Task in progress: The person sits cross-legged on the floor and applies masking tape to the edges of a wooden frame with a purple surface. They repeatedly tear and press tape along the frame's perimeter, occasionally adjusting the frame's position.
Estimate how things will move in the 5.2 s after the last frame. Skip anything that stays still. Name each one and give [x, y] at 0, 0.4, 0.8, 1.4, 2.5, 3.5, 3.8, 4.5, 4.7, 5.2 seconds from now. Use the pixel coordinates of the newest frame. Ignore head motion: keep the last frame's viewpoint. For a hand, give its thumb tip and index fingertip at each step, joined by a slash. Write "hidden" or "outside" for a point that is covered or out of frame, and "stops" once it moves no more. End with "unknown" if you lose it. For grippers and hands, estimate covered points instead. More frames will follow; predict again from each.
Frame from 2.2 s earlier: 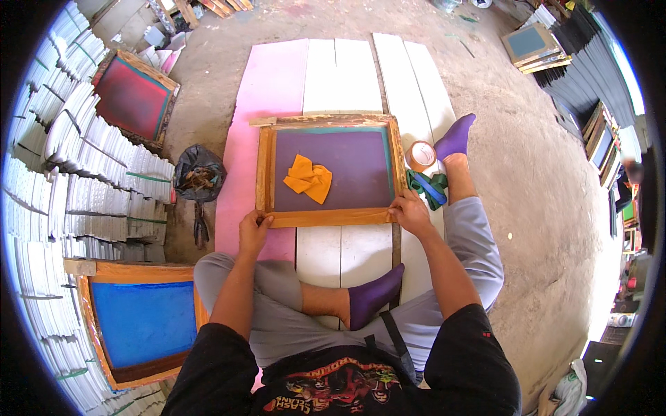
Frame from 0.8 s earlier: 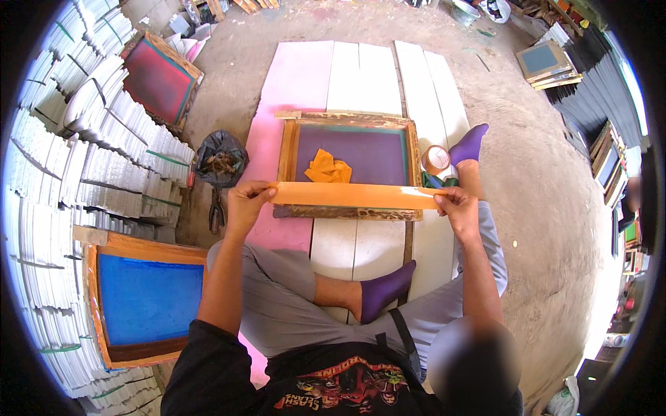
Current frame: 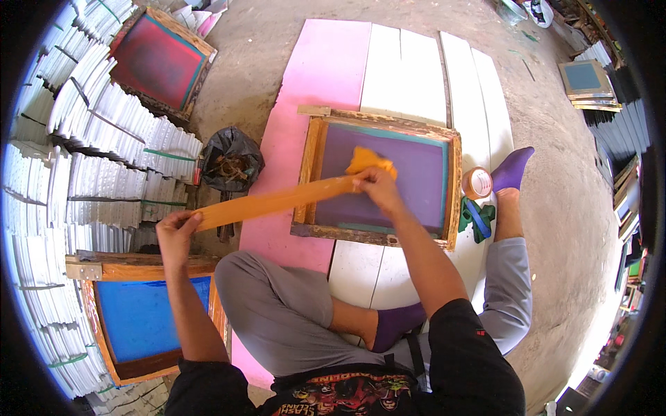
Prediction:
strip of brown tape: [276, 202] [357, 200] [378, 215] [376, 217] [375, 219] [377, 241] [377, 233] stops
orange cloth: [370, 163] [386, 159] stops
left hand: [198, 212]/[196, 212] [275, 195]/[272, 194] [305, 202]/[300, 201] [298, 203]/[294, 202] [300, 209]/[298, 202] [299, 233]/[301, 227] [304, 224]/[306, 221] [303, 221]/[306, 218] [303, 222]/[307, 219] [301, 227]/[306, 223]
right hand: [355, 183]/[356, 181] [438, 197]/[438, 197] [455, 220]/[454, 218] [448, 224]/[453, 221] [448, 229]/[449, 224] [448, 249]/[448, 245] [446, 242]/[446, 239] [445, 238]/[443, 236] [445, 241]/[443, 236] [444, 244]/[442, 239]

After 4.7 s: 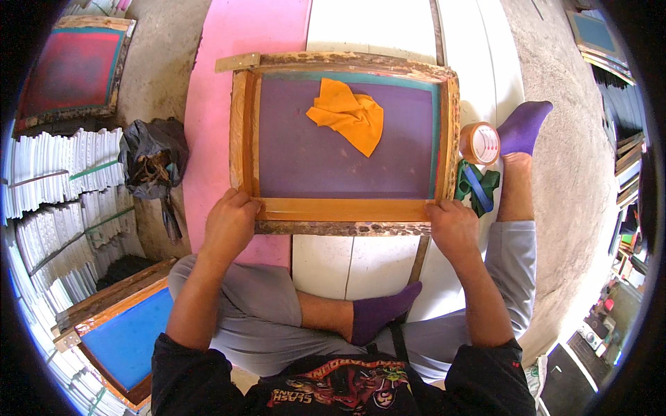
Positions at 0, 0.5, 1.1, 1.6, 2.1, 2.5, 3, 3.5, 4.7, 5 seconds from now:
left hand: [250, 212]/[256, 205] [250, 218]/[256, 210] [250, 218]/[254, 212] [249, 219]/[254, 213] [249, 219]/[255, 215] [248, 218]/[254, 214] [248, 218]/[255, 213] [250, 212]/[251, 213] [323, 234]/[323, 210] [324, 235]/[320, 211]
right hand: [435, 215]/[433, 208] [434, 218]/[431, 211] [433, 219]/[431, 213] [432, 218]/[430, 215] [433, 220]/[432, 218] [435, 219]/[433, 218] [434, 219]/[435, 219] [433, 212]/[434, 214] [358, 235]/[357, 211] [358, 235]/[359, 209]

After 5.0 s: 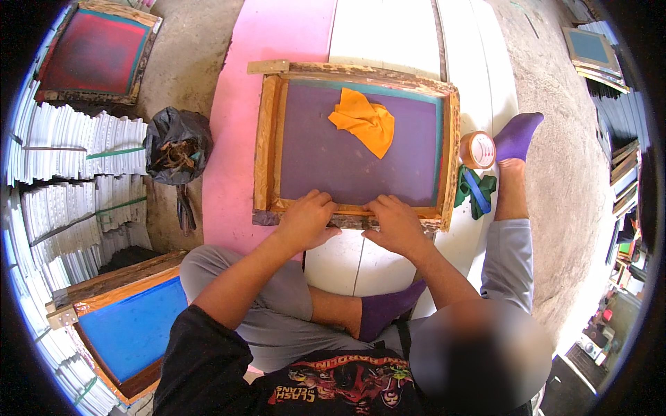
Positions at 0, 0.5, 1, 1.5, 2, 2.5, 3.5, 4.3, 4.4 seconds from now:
strip of brown tape: [353, 210] [358, 210] [356, 208] [369, 211] [337, 188] [396, 206] [432, 295] [417, 244] [415, 237]
left hand: [336, 232]/[333, 209] [320, 222]/[318, 207] [403, 245]/[411, 227] [400, 244]/[407, 225] [405, 249]/[405, 228] [363, 159]/[400, 140] [454, 281]/[454, 263] [406, 252]/[400, 233] [388, 246]/[377, 229]
right hand: [368, 234]/[369, 209] [413, 222]/[415, 206] [438, 219]/[437, 208] [433, 183]/[432, 178] [421, 120]/[411, 107] [495, 232]/[499, 223] [468, 307]/[484, 272] [500, 233]/[502, 221] [512, 226]/[513, 215]

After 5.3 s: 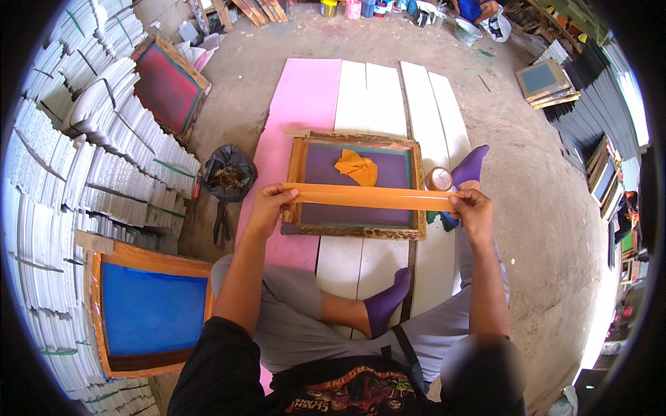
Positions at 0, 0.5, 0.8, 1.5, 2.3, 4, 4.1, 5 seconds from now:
strip of brown tape: [373, 197] [350, 194] [350, 203] [358, 218] [354, 220] [357, 229] stops
left hand: [296, 189]/[297, 190] [280, 195]/[282, 196] [283, 205]/[284, 204] [291, 212]/[288, 213] [290, 214]/[288, 208] [286, 228]/[292, 224] [286, 228]/[292, 224] [287, 229]/[296, 228]
right hand: [452, 197]/[453, 196] [422, 190]/[424, 189] [417, 194]/[419, 192] [419, 221]/[421, 218] [421, 223]/[420, 219] [422, 235]/[418, 233] stops

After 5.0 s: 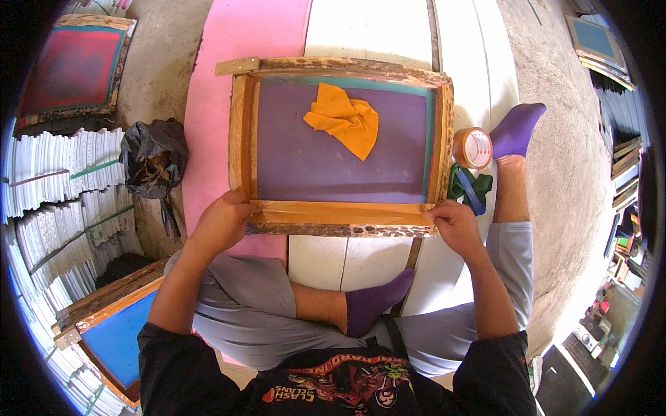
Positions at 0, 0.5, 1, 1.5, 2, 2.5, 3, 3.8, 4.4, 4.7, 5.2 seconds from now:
left hand: [243, 216]/[257, 210] [247, 217]/[258, 213] [247, 219]/[256, 213] [250, 218]/[257, 212] [248, 218]/[257, 212] [249, 217]/[255, 214] [248, 218]/[251, 215] [250, 216]/[250, 215] [252, 207]/[253, 207] [272, 210]/[262, 196] [293, 224]/[290, 203]
right hand: [435, 218]/[427, 214] [434, 215]/[429, 213] [431, 216]/[425, 212] [427, 220]/[424, 218] [426, 224]/[424, 221] [427, 226]/[425, 222] [427, 226]/[424, 222] [422, 226]/[427, 223] [428, 211]/[431, 209] [420, 218]/[427, 199] [405, 222]/[404, 206]

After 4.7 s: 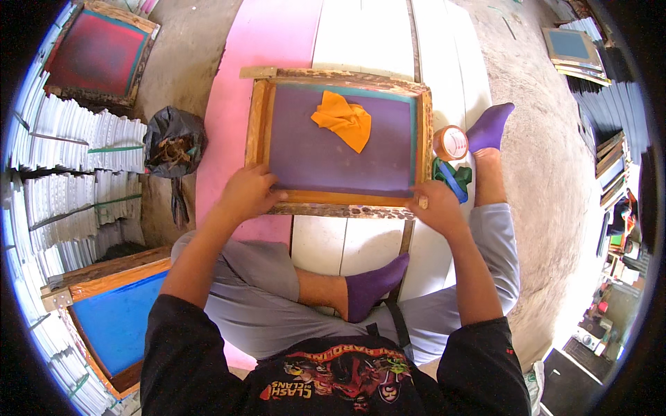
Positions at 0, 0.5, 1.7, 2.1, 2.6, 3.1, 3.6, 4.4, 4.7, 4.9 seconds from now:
left hand: [279, 198]/[270, 186] [295, 215]/[294, 195] [265, 166]/[255, 155] [267, 166]/[257, 154] [304, 183]/[304, 159] [299, 202]/[310, 189] [306, 216]/[311, 196] [325, 218]/[328, 204] [320, 218]/[321, 203] [320, 218]/[322, 203]
right hand: [409, 206]/[415, 190] [396, 215]/[395, 200] [279, 220]/[285, 195] [282, 224]/[287, 198] [336, 216]/[339, 193] [368, 218]/[372, 194] [410, 210]/[406, 196] [378, 215]/[376, 205] [354, 217]/[346, 204] [399, 220]/[389, 207]

